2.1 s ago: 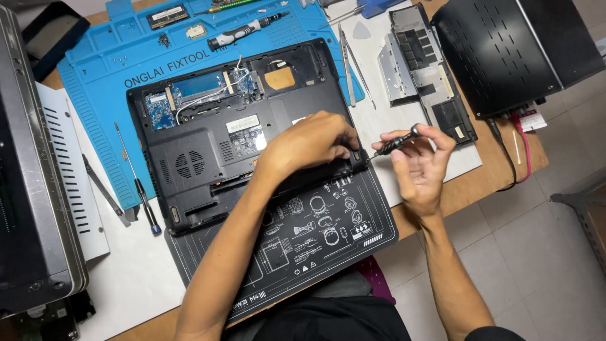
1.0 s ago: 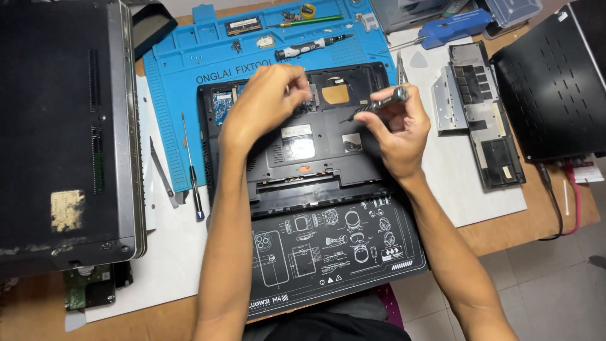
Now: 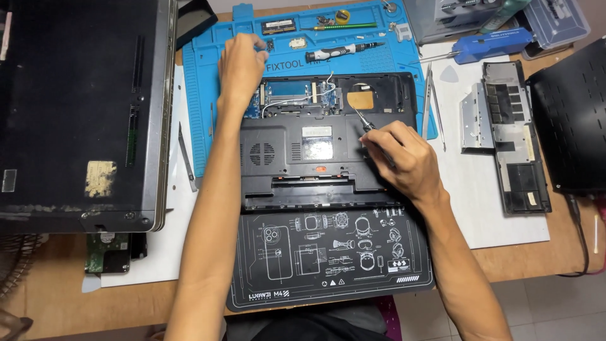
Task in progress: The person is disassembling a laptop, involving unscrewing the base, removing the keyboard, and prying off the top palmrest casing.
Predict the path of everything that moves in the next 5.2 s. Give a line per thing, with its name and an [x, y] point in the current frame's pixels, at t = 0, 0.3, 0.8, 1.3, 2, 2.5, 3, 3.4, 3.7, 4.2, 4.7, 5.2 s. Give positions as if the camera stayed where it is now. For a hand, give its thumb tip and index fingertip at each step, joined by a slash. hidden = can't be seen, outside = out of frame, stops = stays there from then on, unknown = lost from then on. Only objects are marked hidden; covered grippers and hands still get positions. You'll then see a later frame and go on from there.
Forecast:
black precision screwdriver: [374, 136] [323, 154] [216, 200] [168, 248] [126, 254] [151, 253] [309, 210] [453, 144] [441, 109] [436, 105] [439, 120] [439, 120]
left hand: [265, 54]/[264, 49] [283, 112]/[282, 99] [215, 188]/[217, 176] [200, 237]/[195, 212] [155, 255]/[153, 238] [188, 251]/[186, 230] [295, 225]/[300, 201] [313, 226]/[321, 211] [312, 227]/[321, 214] [281, 212]/[292, 199] [231, 140]/[237, 130] [240, 102]/[224, 95]
right hand: [366, 142]/[369, 137] [362, 138]/[355, 135] [310, 164]/[301, 163] [217, 245]/[212, 238] [187, 239]/[183, 226] [201, 245]/[210, 237] [338, 182]/[341, 167] [437, 134]/[444, 124] [421, 103]/[426, 100] [428, 105]/[426, 95] [418, 108]/[416, 106] [414, 110]/[419, 107]

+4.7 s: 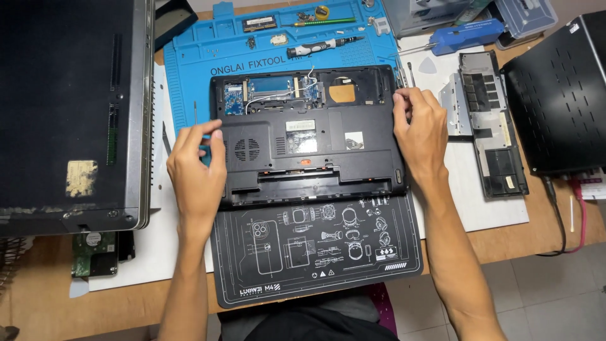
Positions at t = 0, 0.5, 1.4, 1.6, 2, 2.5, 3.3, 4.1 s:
black laptop with green floral palmrest: [307, 137] [306, 136] [305, 136] [306, 136] [308, 130] [304, 86] [300, 64] [306, 49]
left hand: [214, 134]/[220, 124] [225, 98]/[208, 92] [203, 95]/[184, 81] [199, 97]/[180, 82] [193, 94]/[166, 78] [160, 58]/[119, 37] [164, 65]/[122, 49] [341, 49]/[329, 8]
right hand: [399, 97]/[397, 96] [395, 100]/[400, 96] [405, 87]/[411, 79] [415, 84]/[410, 82] [423, 82]/[420, 92] [442, 40]/[444, 44] [433, 41]/[445, 9] [514, 15]/outside

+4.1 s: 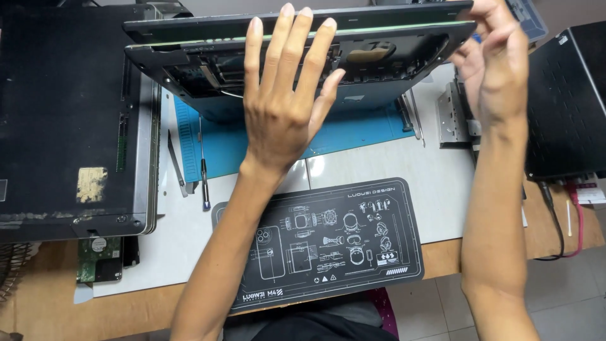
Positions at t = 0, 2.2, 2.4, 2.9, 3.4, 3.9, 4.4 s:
black laptop with green floral palmrest: [308, 62] [304, 137] [302, 133] stops
thin metal pry tool: [418, 116] [418, 116] [418, 116] [397, 111] [385, 88] [282, 91] [273, 127]
left hand: [341, 63]/[330, 25] [326, 239]/[326, 239] [340, 234]/[323, 223] [299, 125]/[290, 126] [285, 123]/[287, 130] [276, 136]/[294, 140] [275, 134]/[295, 137]

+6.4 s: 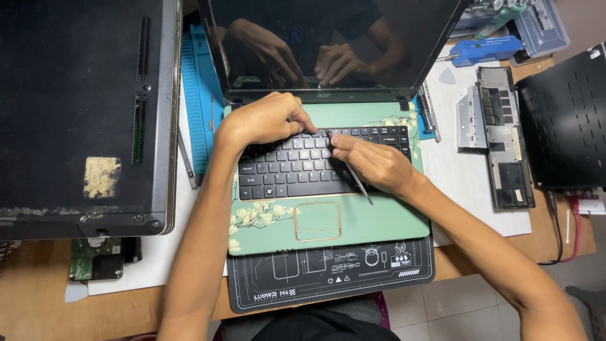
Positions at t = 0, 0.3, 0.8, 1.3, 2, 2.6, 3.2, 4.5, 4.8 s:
thin metal pry tool: [351, 170] [341, 172] [335, 175] [333, 178] [359, 106] [358, 82] [400, 59] [456, 134] [463, 120]
left hand: [301, 127]/[316, 131] [301, 127]/[315, 130] [301, 127]/[315, 130] [304, 130]/[314, 130] [307, 129]/[316, 128] [316, 131]/[317, 132] [324, 134]/[306, 134] [321, 138]/[307, 134] [321, 138]/[308, 134]
right hand: [340, 158]/[338, 156] [332, 157]/[332, 156] [331, 163]/[327, 158] [328, 162]/[328, 160] [335, 118]/[335, 118] [333, 106]/[333, 103] [366, 88]/[367, 87] [449, 148]/[451, 144] [416, 125]/[416, 123]

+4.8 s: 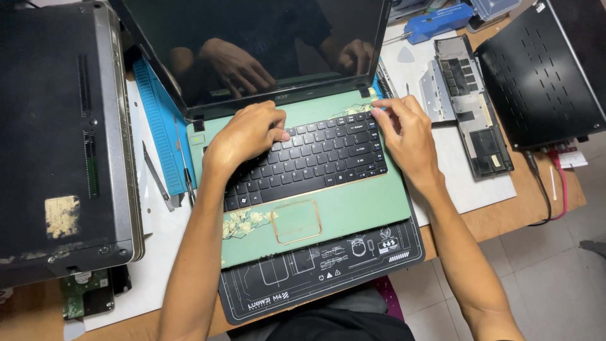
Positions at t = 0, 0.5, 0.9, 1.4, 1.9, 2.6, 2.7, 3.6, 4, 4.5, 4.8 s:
black laptop keyboard with silver back: [298, 160] [298, 160] [297, 159] [297, 158] [296, 158] [298, 158] [302, 168] [314, 209] stops
left hand: [286, 138]/[272, 137] [287, 136]/[272, 137] [285, 132]/[273, 135] [285, 135]/[277, 139] [284, 134]/[277, 138] [290, 136]/[277, 138] [294, 161]/[283, 158] [315, 244]/[315, 229] [312, 238]/[308, 224] [332, 239]/[328, 227] [338, 233]/[332, 225]
right hand: [376, 109]/[376, 107] [368, 110]/[371, 114] [373, 107]/[371, 112] [370, 108]/[367, 106] [368, 109]/[364, 106] [379, 114]/[382, 104] [390, 131]/[398, 121] [325, 166]/[324, 160] [265, 158]/[263, 152] [275, 155]/[274, 154] [298, 164]/[293, 162]

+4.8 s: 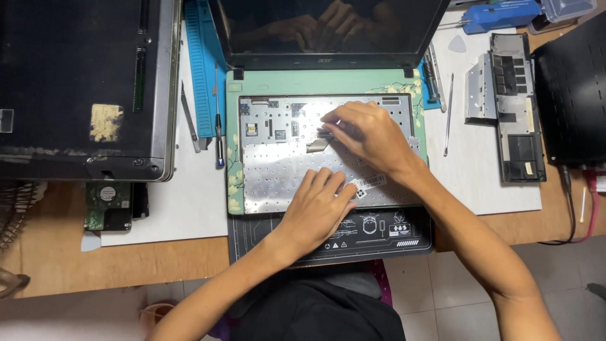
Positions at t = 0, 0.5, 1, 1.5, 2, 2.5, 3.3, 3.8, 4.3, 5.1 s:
small round metal magnet: [351, 193] [345, 191] [338, 189] [272, 156] [271, 160] [251, 149] [216, 124] [198, 111] stops
left hand: [354, 203]/[350, 194] [352, 196]/[348, 194] [343, 193]/[340, 191] [273, 162]/[271, 148] [265, 156]/[269, 153] [248, 149]/[248, 145] [209, 148]/[213, 142] [214, 150]/[221, 146] [329, 186]/[323, 149] [333, 196]/[327, 163]
right hand: [327, 128]/[323, 125] [330, 129]/[327, 126] [329, 130]/[327, 127] [283, 162]/[276, 162] [276, 160]/[270, 162] [254, 150]/[255, 147] [199, 107]/[205, 103] [255, 115]/[250, 117] [336, 133]/[335, 127] [338, 145]/[334, 141]

